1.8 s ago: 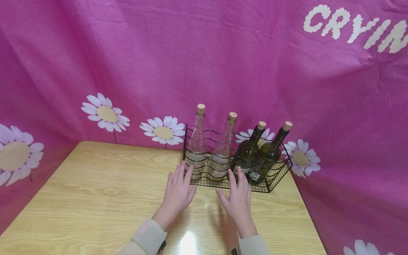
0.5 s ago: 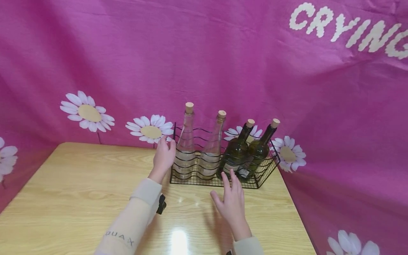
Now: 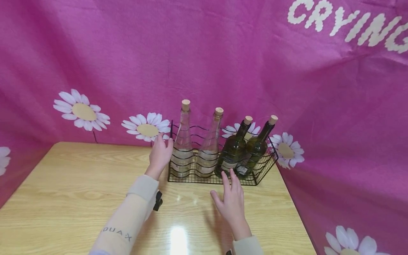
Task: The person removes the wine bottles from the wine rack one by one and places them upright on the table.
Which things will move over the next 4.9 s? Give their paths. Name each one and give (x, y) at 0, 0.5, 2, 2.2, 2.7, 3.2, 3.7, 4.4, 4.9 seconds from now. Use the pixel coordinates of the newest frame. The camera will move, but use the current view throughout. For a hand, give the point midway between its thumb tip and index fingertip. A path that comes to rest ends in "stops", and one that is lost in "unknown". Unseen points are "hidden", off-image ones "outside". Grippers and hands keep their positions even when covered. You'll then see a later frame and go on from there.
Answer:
right hand: (219, 179) (220, 172) (208, 159) (206, 154) (196, 138) (193, 131) (187, 129) (184, 127) (184, 128)

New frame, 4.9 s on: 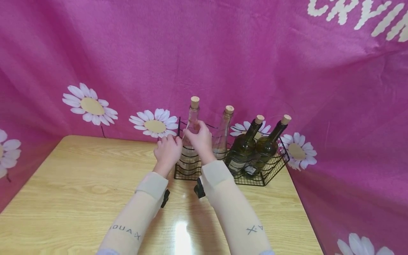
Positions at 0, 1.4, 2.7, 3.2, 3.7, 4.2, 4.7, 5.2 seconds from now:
clear glass wine bottle with cork: (190, 137) (190, 137) (193, 136) (193, 133) (195, 129) (195, 125) (196, 121) (198, 116)
right hand: (192, 126) (191, 126) (195, 125) (196, 122) (196, 119) (197, 115) (199, 108) (201, 104)

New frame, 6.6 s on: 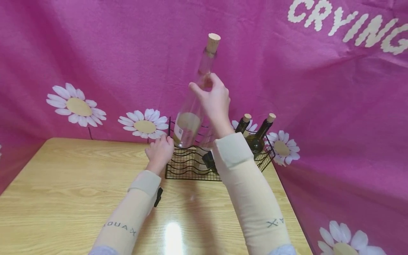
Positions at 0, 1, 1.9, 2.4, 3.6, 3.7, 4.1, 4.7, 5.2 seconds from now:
clear glass wine bottle with cork: (194, 99) (207, 105) (210, 122) (208, 129) (206, 145) (206, 146) (205, 152) (207, 160) (200, 166)
left hand: (172, 136) (172, 136) (202, 126) (207, 138) (206, 155) (206, 156) (204, 162) (206, 170) (200, 171)
right hand: (199, 85) (211, 88) (212, 106) (210, 112) (207, 127) (207, 128) (206, 134) (209, 144) (202, 150)

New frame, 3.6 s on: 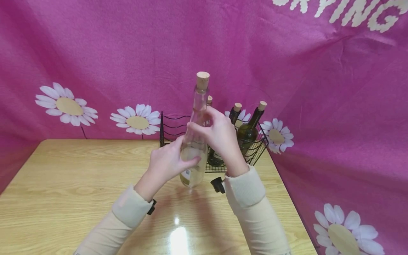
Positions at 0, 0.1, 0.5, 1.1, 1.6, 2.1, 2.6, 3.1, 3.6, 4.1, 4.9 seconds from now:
clear glass wine bottle with cork: (196, 137) (196, 138) (195, 144) (198, 152) (191, 158) (179, 162) (171, 163) (163, 165) (157, 166) (150, 167) (142, 166)
left hand: (197, 148) (197, 148) (195, 154) (198, 162) (192, 163) (180, 166) (174, 167) (165, 169) (159, 171) (154, 172) (147, 171)
right hand: (194, 119) (194, 120) (194, 126) (198, 136) (191, 143) (179, 146) (172, 150) (164, 152) (157, 152) (150, 154) (141, 153)

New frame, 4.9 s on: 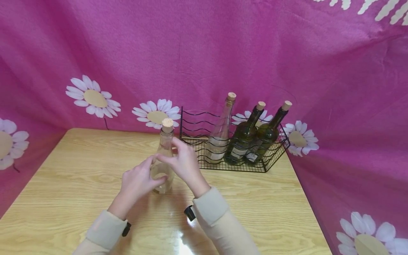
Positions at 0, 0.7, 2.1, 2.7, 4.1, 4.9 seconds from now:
clear glass wine bottle with cork: (163, 160) (158, 158) (157, 156) stops
left hand: (167, 165) (162, 163) (161, 161) (159, 162) (156, 176) (182, 177)
right hand: (164, 148) (159, 148) (156, 144) (156, 143) (164, 139) (182, 138)

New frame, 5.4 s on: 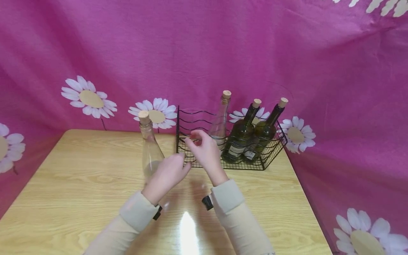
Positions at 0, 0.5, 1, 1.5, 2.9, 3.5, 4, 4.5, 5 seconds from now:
left hand: (191, 160) (191, 146) (191, 137) (187, 128) (179, 123) stops
right hand: (192, 136) (200, 134) (207, 135) (211, 138) (213, 141) (223, 127) (226, 117) (222, 115) (222, 116)

